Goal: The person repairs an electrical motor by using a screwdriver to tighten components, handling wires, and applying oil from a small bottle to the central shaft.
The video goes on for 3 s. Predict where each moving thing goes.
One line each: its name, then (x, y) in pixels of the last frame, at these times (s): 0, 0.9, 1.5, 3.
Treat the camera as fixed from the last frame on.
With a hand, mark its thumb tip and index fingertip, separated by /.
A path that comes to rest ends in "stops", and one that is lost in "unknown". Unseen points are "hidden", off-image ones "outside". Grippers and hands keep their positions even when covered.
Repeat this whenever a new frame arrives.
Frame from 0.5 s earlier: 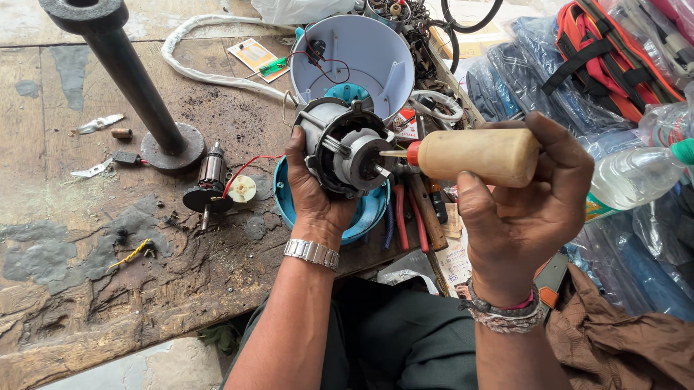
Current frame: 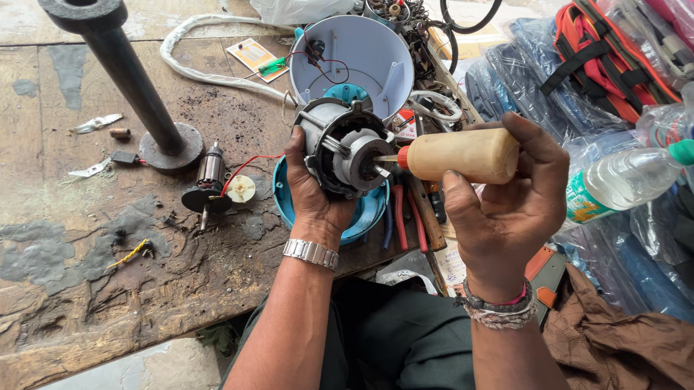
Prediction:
small oil bottle with red cap: (458, 156) (470, 155) (453, 161) (439, 149)
left hand: (292, 130)/(336, 117) (295, 129)/(335, 116) (295, 126)/(335, 113) (313, 135)/(335, 122)
right hand: (455, 175)/(516, 124) (461, 174)/(521, 127) (447, 181)/(502, 130) (437, 162)/(456, 138)

